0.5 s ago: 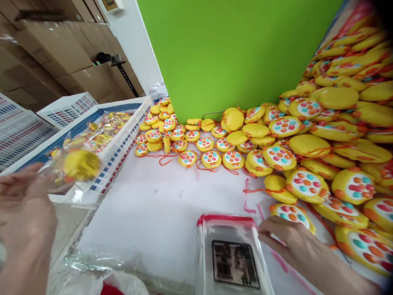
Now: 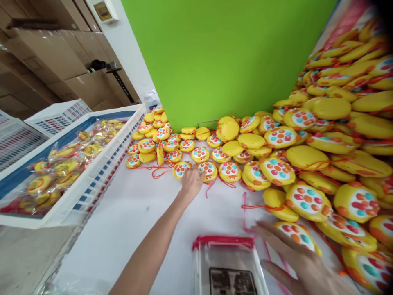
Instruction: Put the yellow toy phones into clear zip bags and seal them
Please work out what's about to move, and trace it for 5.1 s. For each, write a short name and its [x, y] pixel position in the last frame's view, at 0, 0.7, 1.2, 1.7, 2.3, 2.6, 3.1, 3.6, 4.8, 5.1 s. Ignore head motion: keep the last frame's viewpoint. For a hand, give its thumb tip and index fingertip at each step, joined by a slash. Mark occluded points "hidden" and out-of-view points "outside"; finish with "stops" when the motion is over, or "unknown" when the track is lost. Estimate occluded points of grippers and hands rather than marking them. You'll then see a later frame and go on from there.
yellow toy phone: [208, 171] [190, 184] [223, 250] [235, 230] [248, 257] [258, 278] [232, 251] [233, 265] hidden hidden
left hand: [204, 174]/[201, 169] [191, 186]/[184, 172] [212, 222]/[229, 244] [236, 277]/[237, 261] [233, 267]/[237, 263] [226, 269]/[231, 254] [236, 279]/[240, 267] [207, 254]/[211, 257] [231, 287]/[233, 285] [238, 288]/[235, 263]

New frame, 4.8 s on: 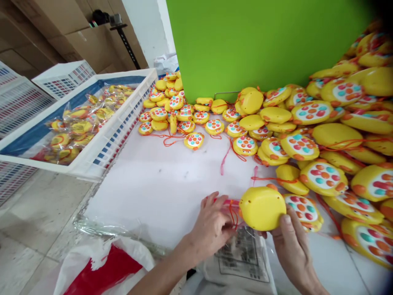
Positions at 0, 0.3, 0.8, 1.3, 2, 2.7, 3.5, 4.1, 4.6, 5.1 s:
yellow toy phone: hidden hidden [271, 217] [263, 216] [248, 266] [242, 263] [241, 262] [243, 248] [240, 245] [241, 250]
clear plastic bag: [236, 250] [237, 250] [236, 247] [235, 245] [244, 255] [238, 255] [240, 256] [239, 244] [233, 244] [233, 245]
left hand: [235, 233]/[236, 231] [239, 235]/[238, 218] [209, 184]/[214, 184] [217, 204]/[215, 200] [226, 209]/[233, 222] [220, 210]/[227, 222] [223, 221]/[229, 230] [214, 214]/[219, 221] [212, 216]/[214, 213] [217, 218]/[207, 228]

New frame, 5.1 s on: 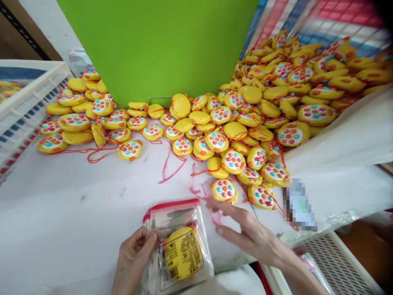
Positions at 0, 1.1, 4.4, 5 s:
yellow toy phone: [182, 253] [183, 261] hidden hidden
clear plastic bag: [180, 250] [180, 260] hidden hidden
yellow toy phone: [130, 150] [130, 150] [147, 187] [181, 221]
left hand: [157, 232]/[148, 249] [158, 235]/[157, 237] [131, 180]/[154, 177] [180, 236]/[179, 212]
right hand: [217, 229]/[209, 200] [228, 226]/[221, 213] [188, 214]/[185, 207] [190, 227]/[190, 215]

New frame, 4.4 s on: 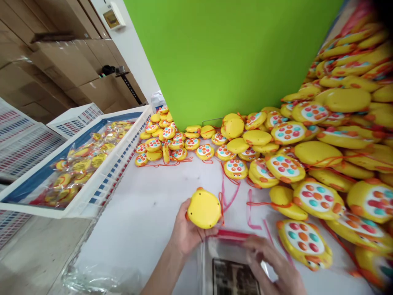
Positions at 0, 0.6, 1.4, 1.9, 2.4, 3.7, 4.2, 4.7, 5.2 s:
yellow toy phone: [204, 209] [247, 270] [271, 275] outside outside [241, 259] [242, 275] outside outside
clear plastic bag: [235, 270] [235, 270] [235, 270] [235, 270] [235, 270] outside outside outside outside
left hand: [191, 199]/[209, 199] [245, 284]/[239, 249] [224, 291]/outside [263, 283]/[253, 288] [241, 270]/[241, 278] [207, 248]/[208, 242] [218, 243]/[221, 255] [218, 246]/[223, 258] [216, 248]/[221, 260]
right hand: [250, 255]/[246, 245] [257, 278]/[256, 261] [278, 271]/[269, 248] outside outside/[270, 273] [255, 269]/[250, 246] [251, 271]/[238, 252] [245, 292]/[232, 282] [239, 276]/[239, 287]

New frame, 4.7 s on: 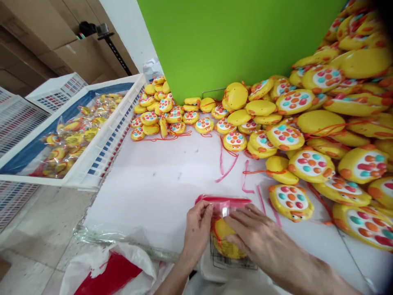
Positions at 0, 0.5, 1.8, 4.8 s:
yellow toy phone: [230, 239] [236, 258] [230, 243] hidden
clear plastic bag: [231, 243] [234, 250] [228, 240] hidden
yellow toy phone: [204, 125] [204, 125] [204, 125] [204, 139]
left hand: [214, 204]/[218, 213] [212, 205]/[216, 214] [203, 209]/[206, 214] [203, 133]/[200, 137]
right hand: [235, 236]/[225, 230] [231, 225]/[230, 233] unknown

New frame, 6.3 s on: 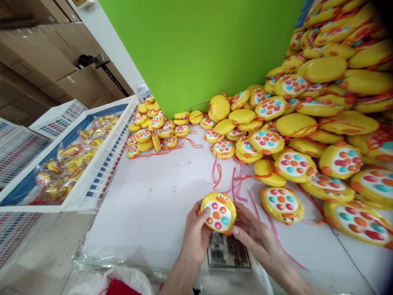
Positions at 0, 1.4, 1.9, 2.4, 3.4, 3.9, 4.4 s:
yellow toy phone: [219, 213] [181, 188] [176, 189] stops
yellow toy phone: [157, 143] [157, 143] [155, 142] [160, 152] [228, 227] [212, 223] [218, 230]
left hand: [212, 207]/[212, 200] [182, 184]/[179, 183] [161, 143]/[156, 142] [152, 152]/[154, 150] [222, 235]/[228, 220] [201, 219]/[209, 211] [213, 229]/[212, 213]
right hand: [234, 223]/[230, 204] [227, 232]/[222, 225] unknown

